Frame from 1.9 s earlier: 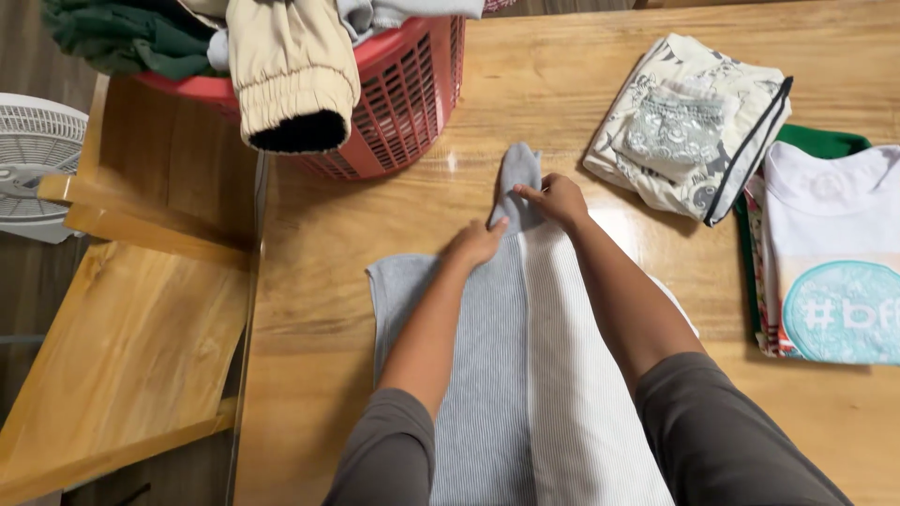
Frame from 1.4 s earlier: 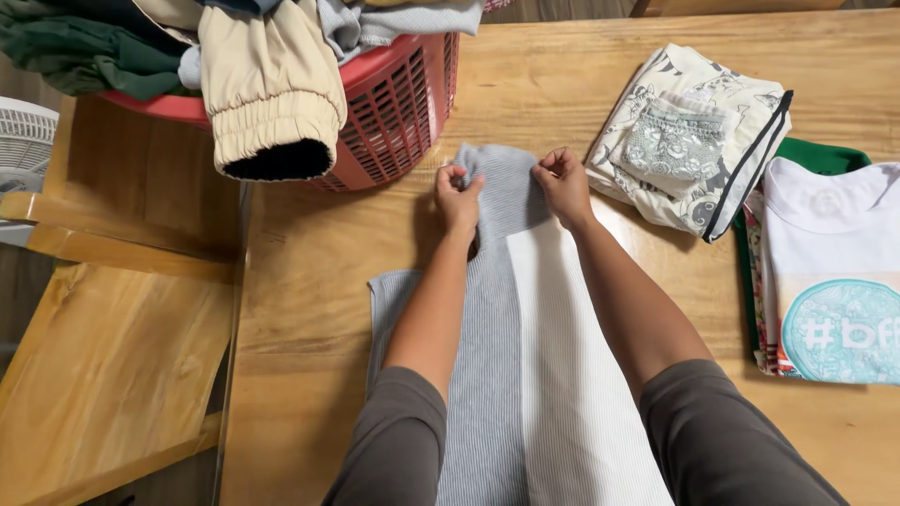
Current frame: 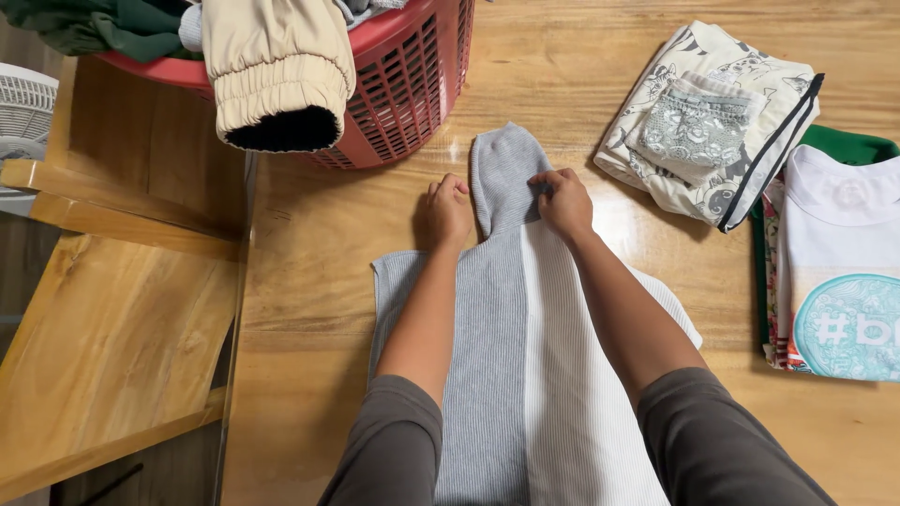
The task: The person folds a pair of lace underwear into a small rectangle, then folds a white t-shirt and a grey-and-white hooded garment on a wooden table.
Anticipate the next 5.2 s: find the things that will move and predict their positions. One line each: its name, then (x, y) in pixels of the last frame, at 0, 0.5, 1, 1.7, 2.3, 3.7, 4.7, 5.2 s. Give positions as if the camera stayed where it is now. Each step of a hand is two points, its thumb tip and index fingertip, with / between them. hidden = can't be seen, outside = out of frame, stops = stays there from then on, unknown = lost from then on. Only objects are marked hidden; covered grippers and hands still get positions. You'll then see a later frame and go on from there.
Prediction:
grey-and-white hooded garment: (525, 358) (521, 358) (519, 366) (503, 383) (501, 367) (505, 365) (512, 378) (514, 362)
left hand: (457, 201)/(462, 195) (470, 176)/(466, 175) (420, 319)/(390, 286) (390, 489)/(364, 454) (383, 493)/(352, 483) (364, 446)/(350, 443) (425, 447)/(405, 405) (501, 284)/(472, 261)
right hand: (546, 195)/(533, 183) (538, 189)/(536, 167) (607, 319)/(645, 288) (635, 501)/(673, 484) (572, 505)/(572, 485) (662, 437)/(672, 437) (610, 452)/(651, 421) (544, 343)/(570, 313)

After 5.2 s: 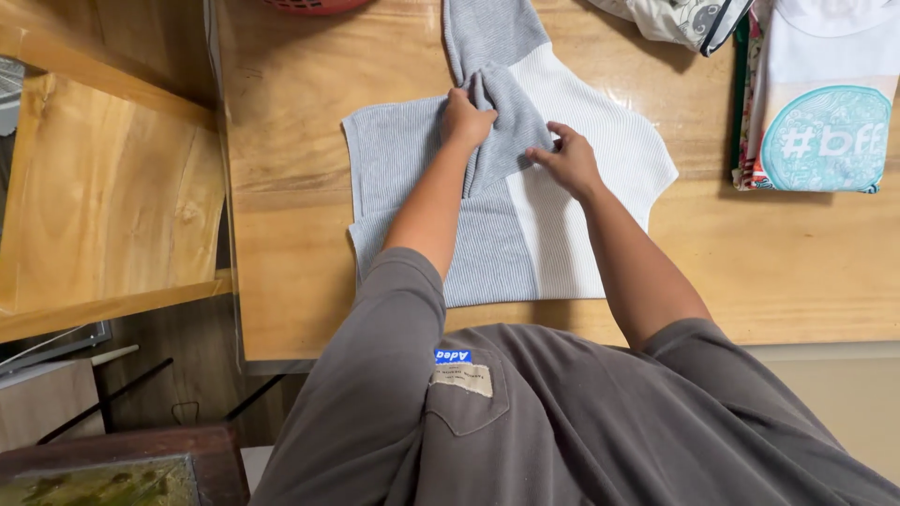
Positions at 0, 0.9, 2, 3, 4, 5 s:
grey-and-white hooded garment: (509, 183) (500, 183) (507, 190) (510, 221) (506, 226) (495, 232)
left hand: (491, 109)/(461, 92) (377, 249)/(386, 230) (390, 132)/(388, 120) (418, 257)/(425, 246) (443, 216)/(438, 203) (377, 220)/(367, 219)
right hand: (535, 147)/(558, 118) (612, 273)/(598, 245) (536, 63)/(552, 48) (549, 302)/(550, 262) (585, 240)/(584, 218) (585, 174)/(600, 175)

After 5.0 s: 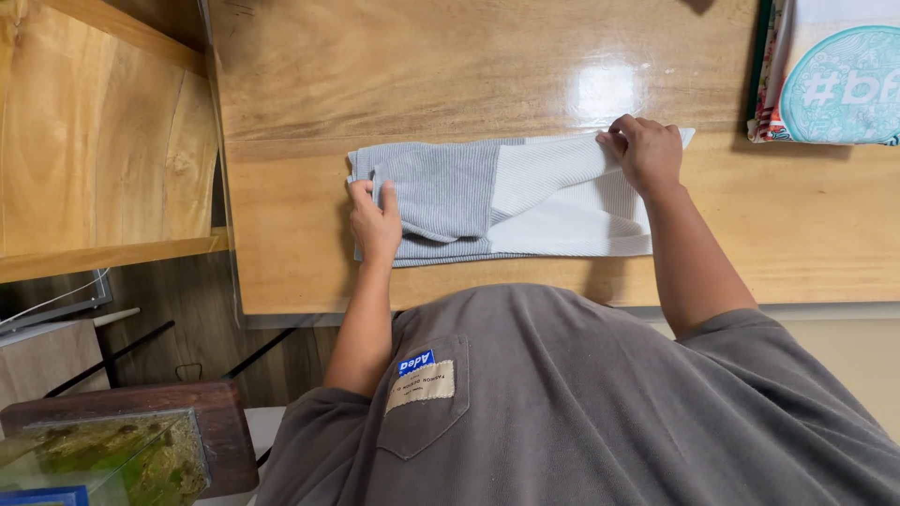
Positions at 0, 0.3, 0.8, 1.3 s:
left hand: (381, 185)/(371, 183) (395, 198)/(381, 184) (421, 184)/(397, 153) (405, 206)/(394, 200)
right hand: (600, 134)/(616, 135) (575, 130)/(594, 104) (587, 150)/(631, 107) (485, 220)/(495, 173)

